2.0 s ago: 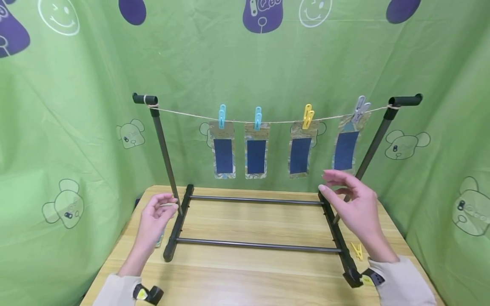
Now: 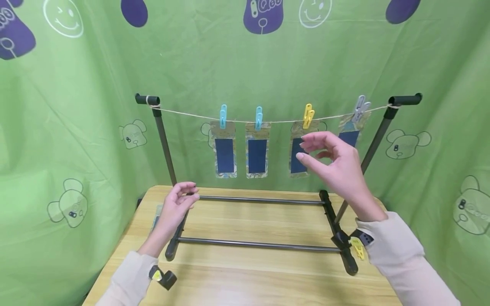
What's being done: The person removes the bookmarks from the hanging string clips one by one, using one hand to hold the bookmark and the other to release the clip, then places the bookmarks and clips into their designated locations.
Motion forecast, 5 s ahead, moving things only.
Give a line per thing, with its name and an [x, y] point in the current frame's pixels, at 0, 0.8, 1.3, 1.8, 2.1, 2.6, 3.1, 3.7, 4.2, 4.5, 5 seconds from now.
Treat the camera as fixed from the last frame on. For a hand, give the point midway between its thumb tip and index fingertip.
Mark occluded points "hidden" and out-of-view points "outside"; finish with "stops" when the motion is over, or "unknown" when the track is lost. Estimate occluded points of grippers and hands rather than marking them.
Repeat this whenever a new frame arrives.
left hand: [210, 190] [213, 185] [217, 183] [218, 181] [220, 179] [222, 177] [224, 175] [227, 175] stops
right hand: [311, 148] [294, 134] [281, 130] [267, 124] [261, 122] [250, 118] [243, 113] [237, 111] stops

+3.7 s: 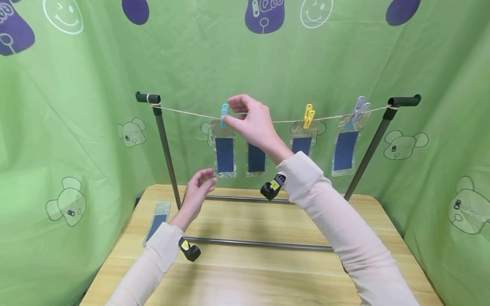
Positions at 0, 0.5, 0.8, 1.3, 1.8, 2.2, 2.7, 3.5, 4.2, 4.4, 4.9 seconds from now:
right hand: [238, 110] [239, 109] [238, 108] [237, 108] [235, 110] [234, 111] [234, 110] [235, 103] [237, 101] stops

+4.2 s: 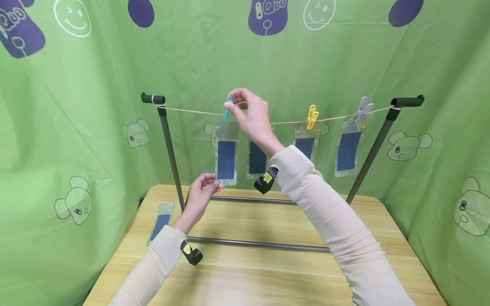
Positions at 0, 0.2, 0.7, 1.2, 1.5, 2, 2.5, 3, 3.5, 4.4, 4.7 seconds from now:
blue bookmark in a patterned sleeve: [227, 154] [227, 154] [227, 154] [226, 154] [226, 154] [224, 155] [221, 157] [220, 158] [218, 161] [216, 163] [216, 165]
light blue clothespin: [228, 108] [228, 108] [229, 108] [231, 105] [232, 105] [235, 106] [237, 111] [244, 115] [255, 123] [280, 141] [285, 145]
left hand: [231, 179] [231, 179] [231, 180] [230, 180] [230, 180] [228, 182] [225, 185] [224, 186] [223, 189] [220, 192] [219, 194]
right hand: [240, 102] [240, 102] [241, 101] [243, 99] [245, 98] [247, 99] [247, 103] [254, 107] [267, 115] [291, 133] [297, 138]

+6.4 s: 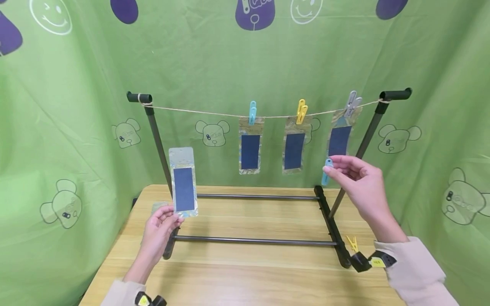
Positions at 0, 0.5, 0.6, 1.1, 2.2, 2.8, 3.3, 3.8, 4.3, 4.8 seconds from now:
blue bookmark in a patterned sleeve: [184, 182] [176, 185] [175, 186] [169, 188] [156, 195] [151, 201] [149, 204] [146, 209] [144, 212] [143, 215]
light blue clothespin: [327, 172] [335, 178] [338, 180] [349, 189] [376, 205] [378, 213] [379, 219] [378, 224] [377, 229] [377, 234]
left hand: [191, 211] [184, 215] [183, 215] [178, 217] [166, 224] [160, 228] [157, 231] [154, 235] stops
right hand: [339, 164] [348, 171] [351, 174] [360, 183] [387, 197] [389, 203] [390, 208] [388, 213] [387, 218] [386, 222]

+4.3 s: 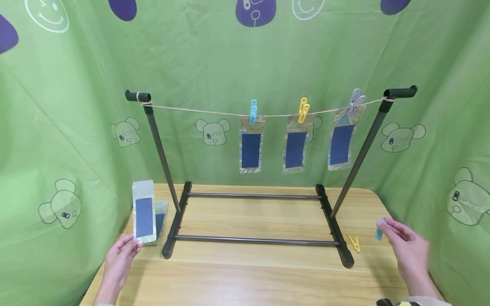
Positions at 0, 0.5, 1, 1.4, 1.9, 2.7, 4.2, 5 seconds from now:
blue bookmark in a patterned sleeve: [144, 212] [143, 215] [145, 219] [148, 223] [149, 226] [153, 228] [154, 226] [156, 225]
light blue clothespin: [381, 229] [380, 234] [378, 240] [379, 243] [377, 248] [372, 255] [370, 263] [367, 260]
left hand: [152, 236] [151, 238] [152, 241] [152, 244] [152, 246] [153, 247] [154, 245] [154, 243]
right hand: [390, 219] [389, 223] [388, 229] [388, 233] [386, 235] [383, 242] [377, 250] [376, 253]

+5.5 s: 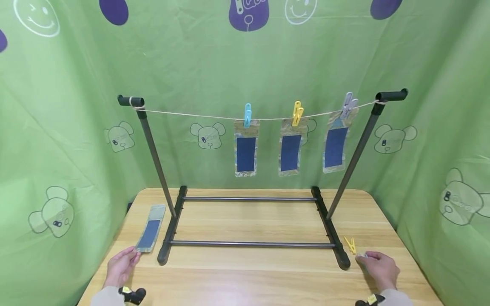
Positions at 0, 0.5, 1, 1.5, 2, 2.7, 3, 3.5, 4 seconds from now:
left hand: [151, 248] [150, 249] [150, 249] [148, 250] [142, 246] [142, 227] [144, 221] [146, 213] [153, 207]
right hand: [371, 254] [372, 256] [374, 261] [375, 258] [383, 249] [385, 232] [385, 227] [384, 220] [383, 213]

